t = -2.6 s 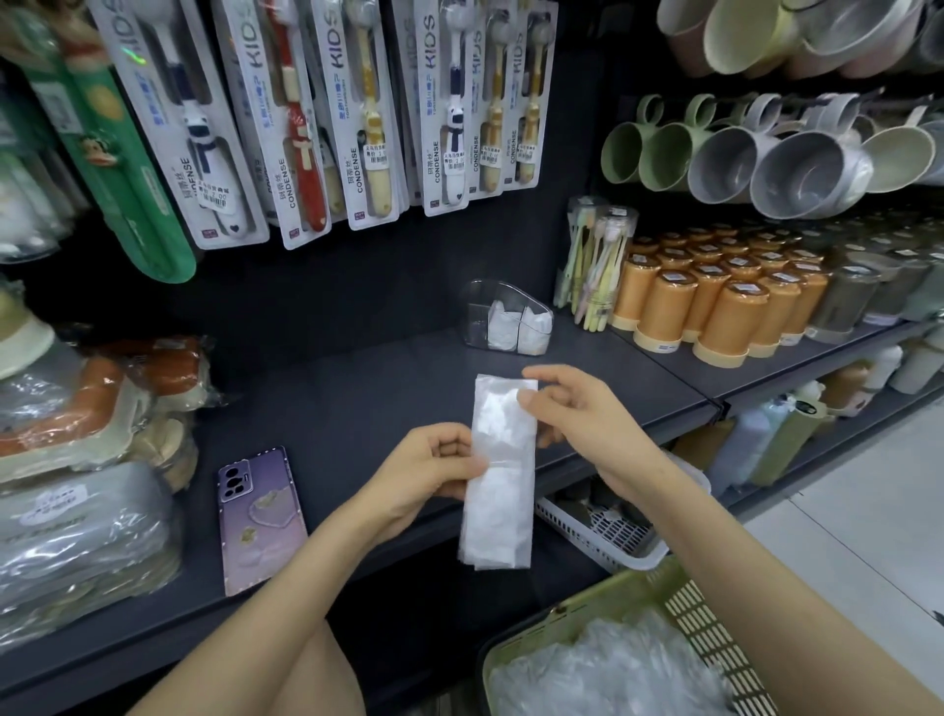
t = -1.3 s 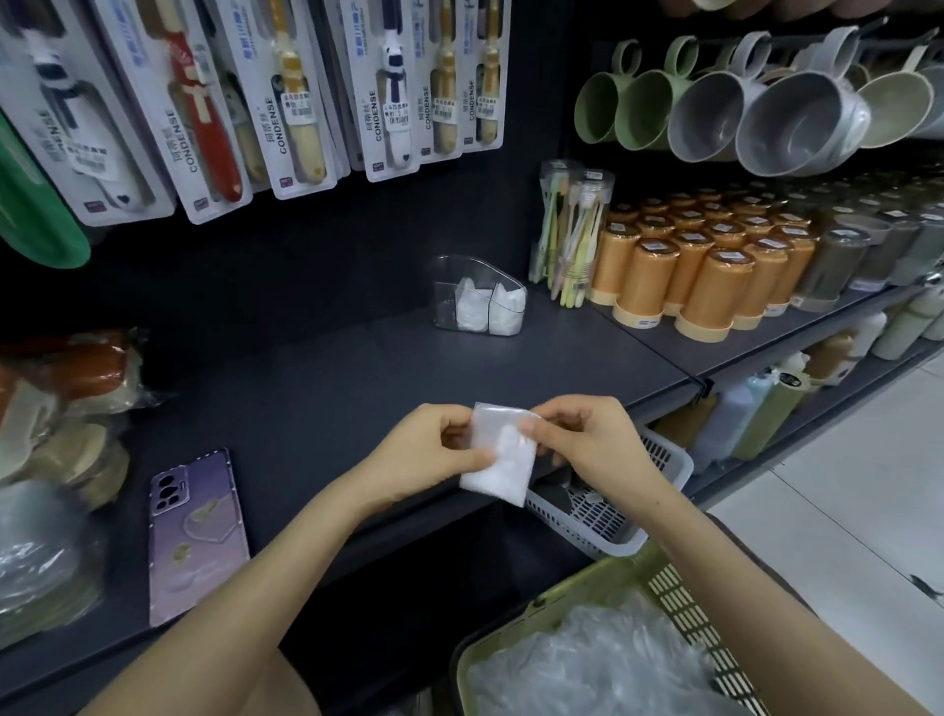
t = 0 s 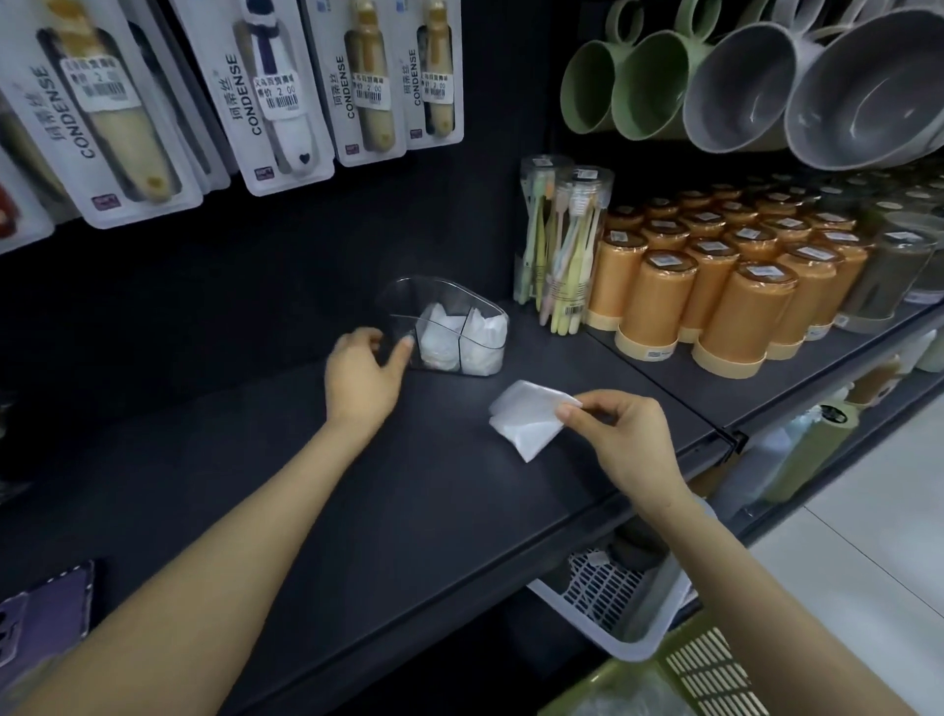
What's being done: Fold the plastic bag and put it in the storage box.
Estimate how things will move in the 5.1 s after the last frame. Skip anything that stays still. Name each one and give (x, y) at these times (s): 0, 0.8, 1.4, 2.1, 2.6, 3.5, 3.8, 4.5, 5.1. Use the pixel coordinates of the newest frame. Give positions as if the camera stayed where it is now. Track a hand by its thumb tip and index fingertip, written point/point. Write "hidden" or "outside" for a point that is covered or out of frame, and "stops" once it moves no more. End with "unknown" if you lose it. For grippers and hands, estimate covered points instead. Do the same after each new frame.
folded white plastic bag: (528, 418) (544, 414) (509, 415) (489, 495) (492, 496) (494, 514) (526, 476) (571, 408) (571, 408)
clear plastic storage box: (447, 329) (478, 325) (495, 424) (462, 504) (457, 510) (485, 506) (522, 468) (591, 412) (591, 412)
left hand: (408, 339)/(382, 338) (436, 301)/(442, 306) (423, 395)/(436, 379) (397, 490)/(408, 459) (400, 505)/(416, 465) (407, 483)/(424, 453) (404, 466)/(406, 432) (410, 526)/(395, 479) (376, 619)/(369, 552)
right hand: (557, 404)/(556, 412) (575, 398)/(572, 405) (544, 401)/(548, 415) (532, 499)/(545, 494) (470, 538)/(497, 472) (487, 591)/(509, 463) (525, 525)/(549, 429) (614, 492)/(651, 449) outside

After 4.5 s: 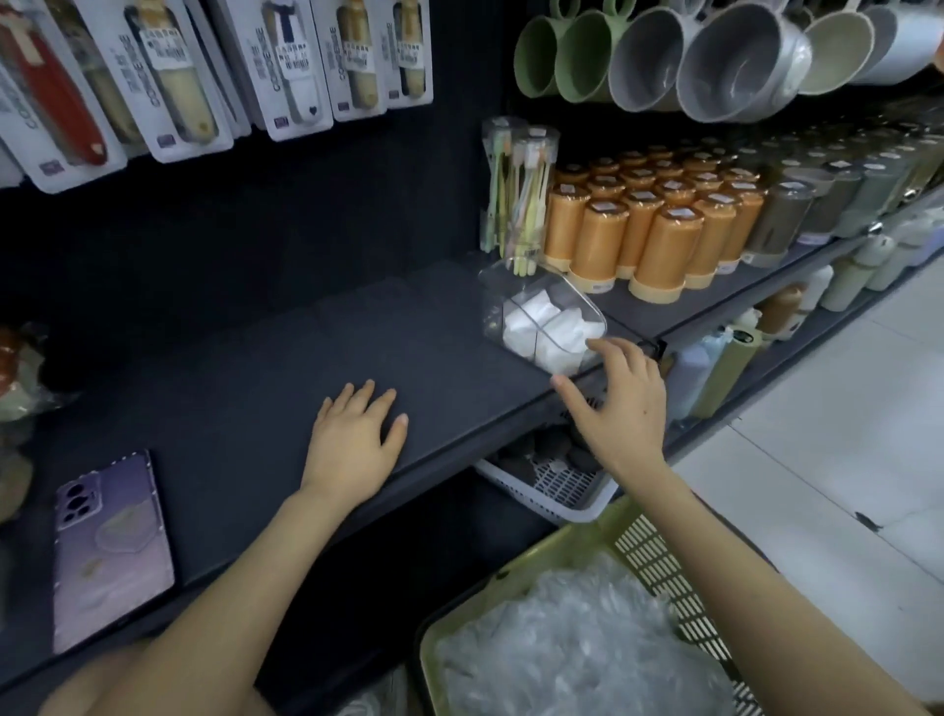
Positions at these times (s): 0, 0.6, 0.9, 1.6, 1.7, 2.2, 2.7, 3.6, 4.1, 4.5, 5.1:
translucent plastic bag with handles: hidden hidden (594, 683) (548, 654) (543, 644) (495, 580) (483, 543) (450, 579) (484, 571) (494, 564) (459, 587)
left hand: (404, 414)/(388, 386) (383, 471)/(372, 436) (384, 470)/(371, 433) (382, 467)/(375, 435) (403, 499)/(399, 464) (453, 539)/(449, 523) (384, 472)/(404, 487) (379, 445)/(404, 457) (430, 537)/(434, 530) (394, 501)/(388, 521) (379, 516)/(410, 513)
right hand: (558, 370)/(587, 344) outside/(571, 714) outside/(574, 713) (547, 626)/(555, 652) (537, 596)/(544, 623) (508, 453)/(497, 483) (573, 455)/(564, 416) (466, 462)/(461, 467) (522, 456)/(509, 461) (593, 500)/(582, 446) (482, 499)/(480, 494)

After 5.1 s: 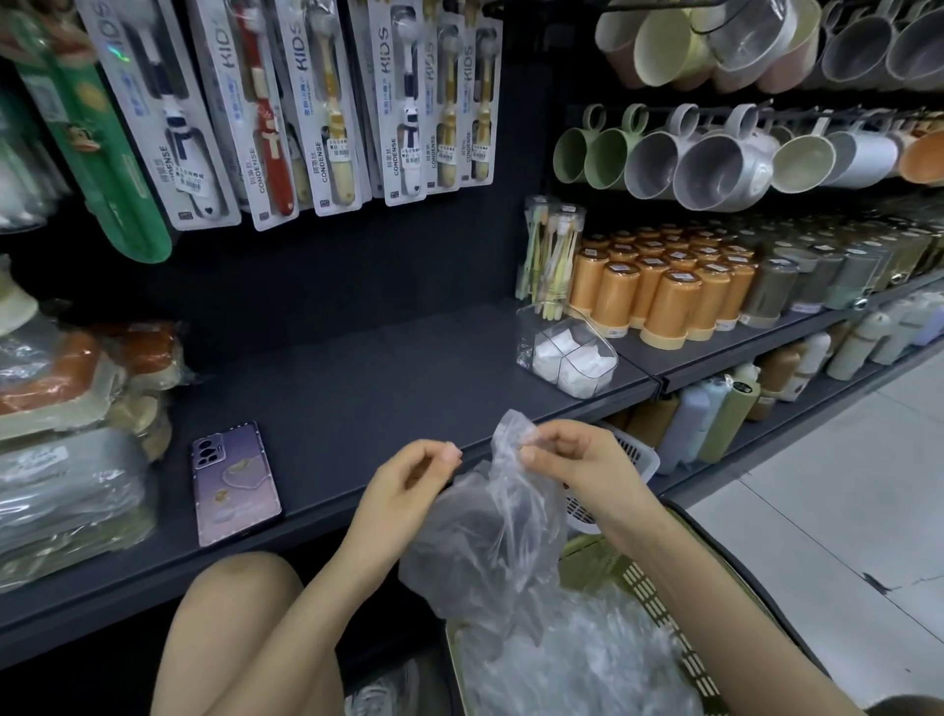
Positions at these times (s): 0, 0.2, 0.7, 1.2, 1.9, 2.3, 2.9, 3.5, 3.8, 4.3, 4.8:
translucent plastic bag with handles: (494, 531) (514, 530) (543, 534) (579, 563) (562, 527) (560, 518) (513, 496) (460, 460) (431, 425) (394, 408) (388, 429)
left hand: (452, 448)/(467, 460) (493, 482)/(489, 478) (494, 460)/(485, 444) (519, 504)/(518, 507) (510, 465)/(509, 490) (507, 487)/(511, 478) (451, 451)/(438, 457) (449, 346)/(454, 347) (390, 313)/(394, 320) (320, 305)/(317, 309) (289, 321)/(304, 325)
right hand: (518, 458)/(517, 453) (536, 451)/(539, 443) (563, 464)/(564, 452) (601, 480)/(584, 443) (578, 431)/(566, 438) (609, 420)/(594, 428) (607, 417)/(599, 431) (562, 359)/(537, 359) (496, 473)/(502, 423) (462, 430)/(469, 415) (536, 437)/(543, 447)

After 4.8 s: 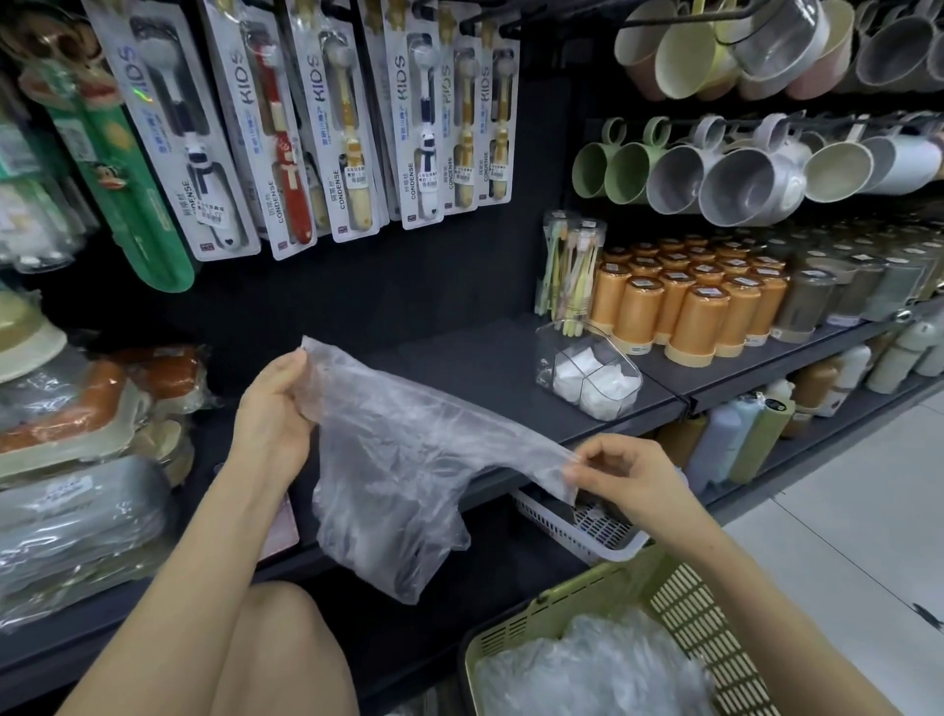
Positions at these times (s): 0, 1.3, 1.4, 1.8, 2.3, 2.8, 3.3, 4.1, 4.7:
translucent plastic bag with handles: (406, 461) (436, 419) (436, 404) (424, 394) (424, 398) (412, 409) (401, 420) (424, 422) (429, 428)
left hand: (307, 349)/(321, 353) (321, 349)/(326, 360) (323, 356)/(328, 364) (337, 351)/(357, 389) (414, 461)/(411, 460) (326, 458)/(326, 439) (310, 471)/(315, 466) (311, 441)/(315, 448) (328, 454)/(322, 446)
right hand: (558, 470)/(566, 480) (581, 299)/(598, 277) (554, 305)/(571, 282) (467, 432)/(476, 403) (474, 413)/(476, 405) (497, 415)/(503, 397) (485, 439)/(503, 395) (536, 417)/(531, 420) (555, 437)/(563, 434)

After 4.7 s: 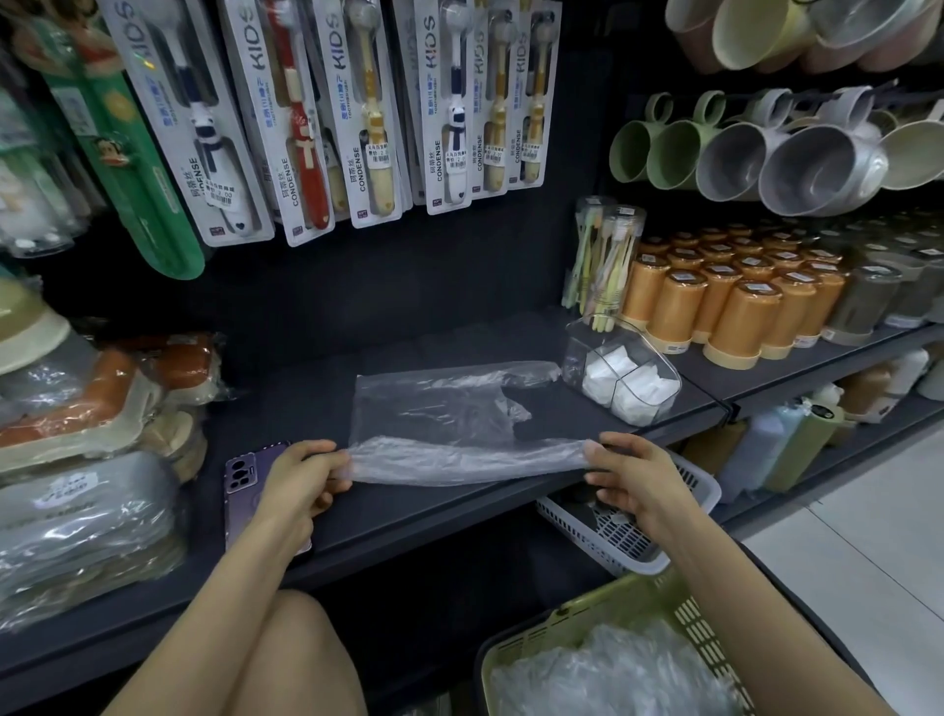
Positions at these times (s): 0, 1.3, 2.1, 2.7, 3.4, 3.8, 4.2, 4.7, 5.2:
translucent plastic bag with handles: (450, 428) (431, 439) (431, 439) (431, 439) (431, 439) (428, 445) (441, 459) (436, 460) (444, 460)
left hand: (343, 453)/(337, 444) (358, 456)/(354, 443) (383, 406)/(368, 379) (382, 409)/(360, 384) (383, 408)/(363, 384) (365, 400)/(370, 399) (337, 426)/(375, 458) (357, 448)/(344, 438) (398, 455)/(397, 438)
right hand: (585, 444)/(593, 441) (389, 430)/(387, 405) (409, 421)/(418, 390) (390, 393)/(394, 371) (447, 446)/(448, 415) (477, 514)/(473, 484) (504, 485)/(509, 503) (464, 428)/(486, 439) (454, 438)/(472, 447)

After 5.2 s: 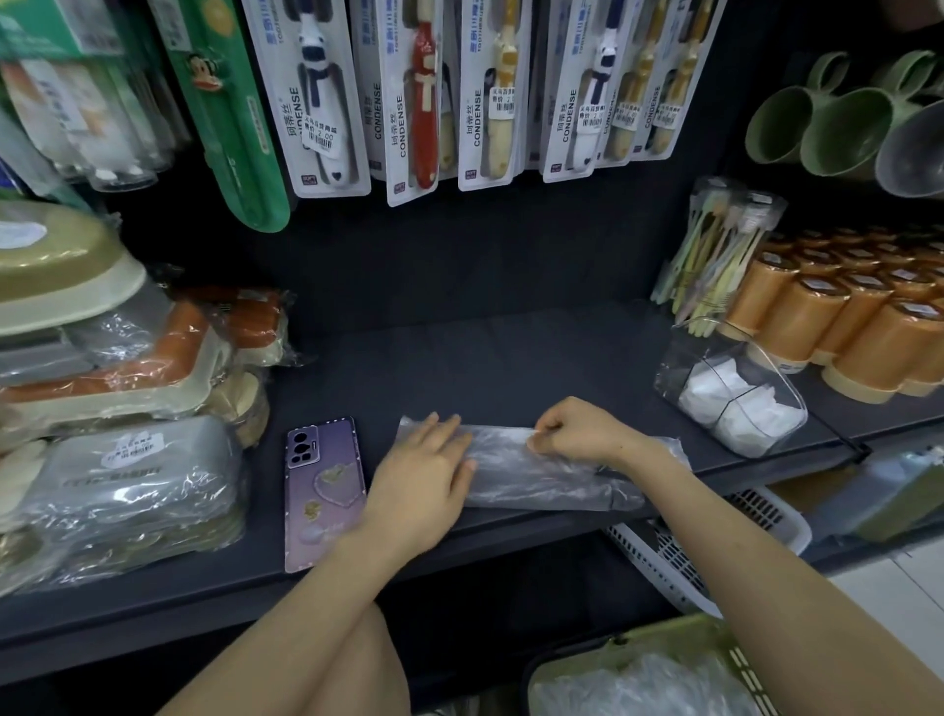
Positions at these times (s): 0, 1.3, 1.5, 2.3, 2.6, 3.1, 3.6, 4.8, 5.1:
translucent plastic bag with handles: (524, 468) (537, 465) (537, 465) (557, 463) (554, 460) (536, 451) (540, 452) (547, 456) (547, 456)
left hand: (476, 456)/(467, 432) (511, 487)/(474, 416) (503, 483)/(474, 417) (508, 468)/(488, 432) (495, 502)/(489, 476) (438, 424)/(439, 438) (457, 433)/(447, 412) (513, 454)/(479, 407) (515, 452)/(480, 406)
right hand: (529, 439)/(550, 454) (629, 460)/(621, 414) (520, 467)/(521, 453) (609, 485)/(605, 491) (606, 450)/(607, 464) (594, 405)/(601, 448) (586, 435)/(591, 442) (565, 464)/(550, 426) (615, 441)/(599, 401)

